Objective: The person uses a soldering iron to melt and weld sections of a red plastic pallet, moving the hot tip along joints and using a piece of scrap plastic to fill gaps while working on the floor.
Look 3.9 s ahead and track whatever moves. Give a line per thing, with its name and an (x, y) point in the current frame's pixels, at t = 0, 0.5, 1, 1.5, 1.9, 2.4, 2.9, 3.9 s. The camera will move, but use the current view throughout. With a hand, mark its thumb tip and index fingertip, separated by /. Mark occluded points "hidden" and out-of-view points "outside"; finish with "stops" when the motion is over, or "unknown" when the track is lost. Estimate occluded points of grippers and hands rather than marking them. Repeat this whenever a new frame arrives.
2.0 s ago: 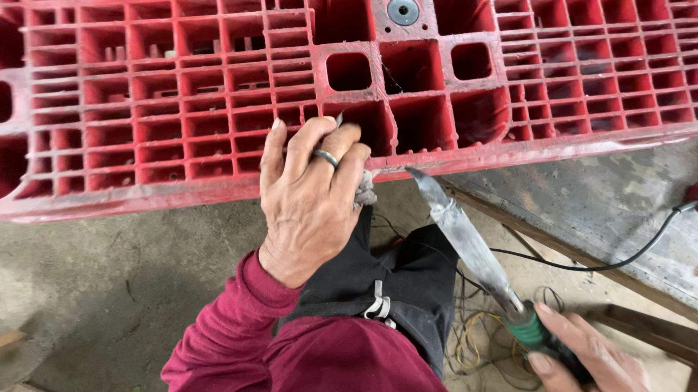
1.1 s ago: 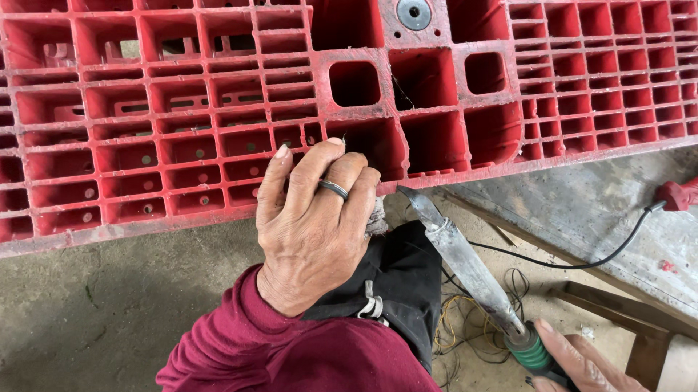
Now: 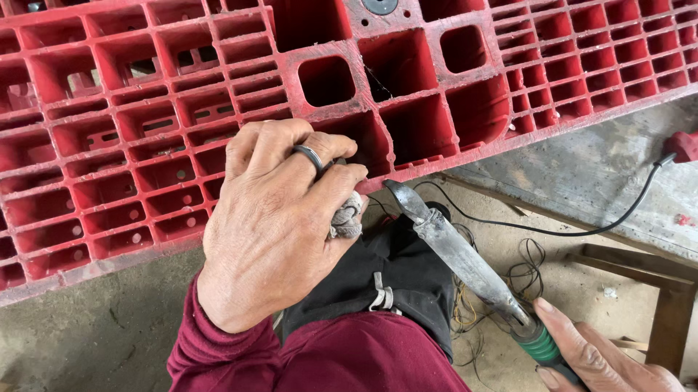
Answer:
soldering iron with green and black handle: (489, 285) (488, 283) (510, 269) (506, 275) (505, 270) (499, 283) (515, 293) (518, 273)
crumpled grey rag: (347, 218) (345, 209) (336, 210) (337, 199) (341, 201) (335, 206) stops
left hand: (355, 213)/(359, 172) (354, 208)/(351, 174) (358, 201)/(336, 179) (358, 191)/(335, 168) (360, 196)/(340, 171) (359, 199)/(337, 174) (340, 207)/(336, 166) (343, 214)/(337, 170)
right hand: (545, 367)/(547, 303) (544, 363)/(544, 300) (597, 372)/(580, 314) (608, 354)/(572, 307) (601, 360)/(576, 308) (592, 364)/(565, 315) (612, 381)/(577, 326) (586, 358)/(591, 304)

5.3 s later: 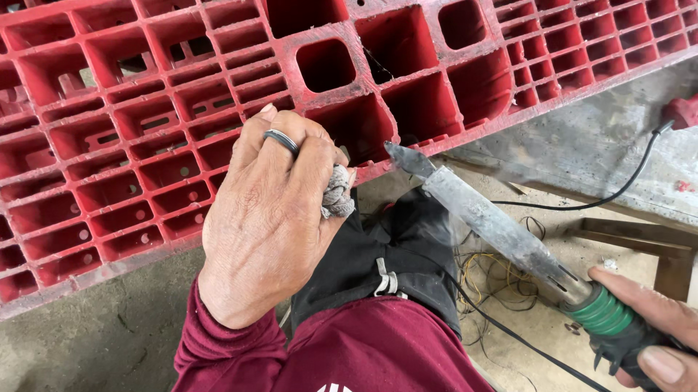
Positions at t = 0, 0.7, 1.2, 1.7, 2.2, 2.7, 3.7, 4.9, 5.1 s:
soldering iron with green and black handle: (537, 259) (525, 263) (523, 278) (522, 221) (528, 182) outside (613, 213) (638, 232) (627, 214)
crumpled grey rag: (338, 193) (341, 193) (340, 193) (306, 178) (308, 182) (216, 198) (201, 174) (439, 277) (445, 281)
red plastic pallet: (305, 87) (305, 87) (305, 87) (305, 87) (305, 87) (305, 87) outside outside outside
left hand: (348, 193)/(334, 145) (352, 195)/(342, 146) (353, 199)/(344, 154) (340, 160)/(286, 92) (313, 163)/(295, 136) (296, 233)/(309, 184) (250, 178)/(201, 44) (440, 217)/(447, 186) (441, 216)/(457, 207)
right hand: (650, 352)/(611, 286) (630, 347)/(601, 293) (630, 369)/(595, 307) (599, 326)/(589, 261) (518, 282)/(515, 220) (545, 285)/(591, 195) (476, 391)/(506, 295) (603, 362)/(602, 307) (593, 341)/(591, 288)

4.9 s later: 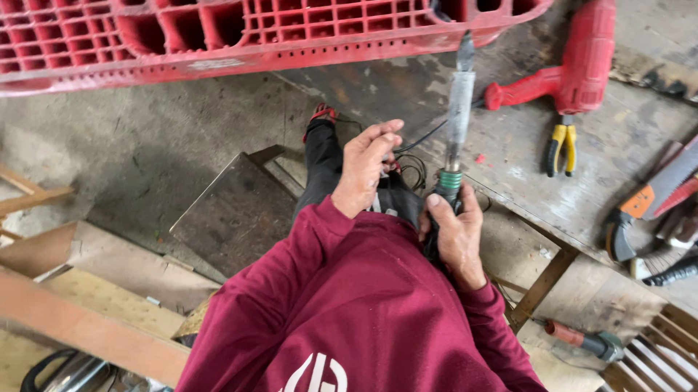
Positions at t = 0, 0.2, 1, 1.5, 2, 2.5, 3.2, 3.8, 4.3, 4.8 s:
soldering iron with green and black handle: (455, 147) (450, 138) (449, 90) (408, 95) (446, 62) (452, 49) (429, 33) outside outside (407, 39)
crumpled grey rag: (384, 169) (385, 168) hidden hidden (354, 77) outside outside outside outside (336, 6)
red plastic pallet: (240, 27) (240, 27) (256, 25) (281, 23) (281, 23) outside outside outside outside outside
left hand: (390, 138)/(398, 126) (390, 135)/(399, 135) (314, 130)/(311, 123) (350, 103)/(349, 103) (370, 77)/(361, 64) outside outside outside outside (352, 12)/(324, 12)
right hand: (431, 195)/(441, 181) (429, 185)/(437, 170) (425, 144)/(433, 124) (405, 152)/(410, 132) (415, 124)/(426, 109) (408, 99)/(424, 87) (395, 84)/(415, 69) (425, 47)/(443, 28) (410, 57)/(419, 50) (380, 89)/(397, 74)

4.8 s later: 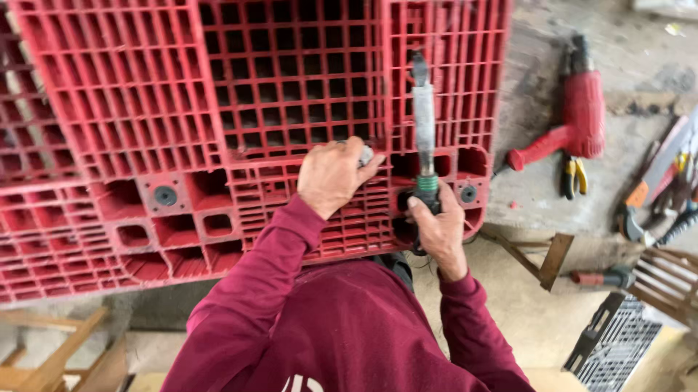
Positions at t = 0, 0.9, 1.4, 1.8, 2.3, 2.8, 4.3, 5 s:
soldering iron with green and black handle: (425, 152) (527, 159) (478, 142) (483, 137) (514, 208) (472, 254) (456, 249) (455, 249)
crumpled grey rag: (365, 155) (435, 253) (424, 277) (410, 287) (427, 185) (448, 148) (445, 161) (446, 159)
red plastic pallet: (185, 98) (285, 162) (295, 184) (280, 181) (306, 152) stops
left hand: (381, 158)/(355, 161) (453, 257)/(440, 253) (437, 268)/(431, 264) (398, 264)/(408, 273) (426, 194)/(431, 166) (445, 152)/(457, 130) (442, 174)/(458, 149) (441, 174)/(456, 148)
right hand: (414, 200)/(424, 181) (511, 206)/(514, 185) (479, 189)/(477, 162) (480, 182)/(480, 158) (503, 249)/(511, 238) (465, 302)/(479, 286) (466, 289)/(466, 279) (465, 290)/(465, 280)

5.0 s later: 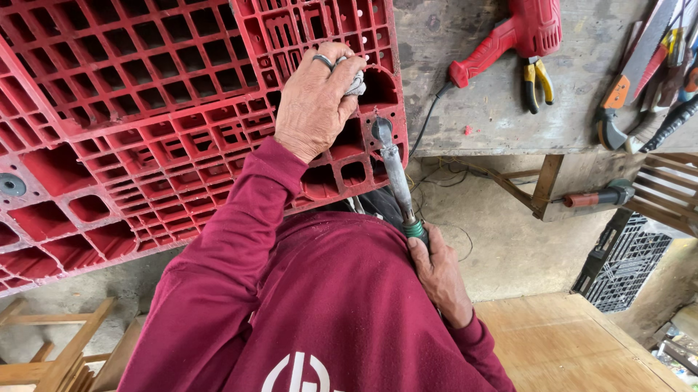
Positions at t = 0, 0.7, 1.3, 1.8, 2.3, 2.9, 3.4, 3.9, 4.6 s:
soldering iron with green and black handle: (401, 191) (401, 187) (402, 190) (418, 203) (417, 201) (413, 202) (399, 203) (406, 204) (409, 208)
right hand: (414, 238)/(418, 224) (412, 234)/(420, 219) (413, 234)/(422, 222) (439, 253)/(433, 247) (436, 250)/(436, 212) (428, 251)/(432, 212) (426, 259)/(418, 221) (425, 255)/(422, 218) (432, 255)/(425, 219)

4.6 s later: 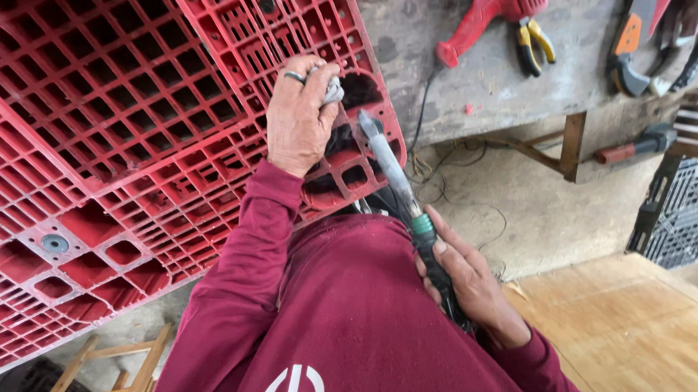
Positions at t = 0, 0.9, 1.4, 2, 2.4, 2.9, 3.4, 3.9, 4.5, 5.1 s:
soldering iron with green and black handle: (409, 201) (426, 182) (426, 182) (425, 180) (423, 183) (427, 184) (432, 187) (428, 188) (441, 181) (444, 174)
right hand: (438, 246)/(428, 209) (449, 237)/(443, 189) (453, 236)/(441, 190) (453, 238)/(442, 190) (458, 237)/(438, 194) (461, 233)/(441, 191) (455, 235)/(447, 193) (455, 235)/(441, 197) (467, 235)/(461, 178) (475, 206)/(459, 171)

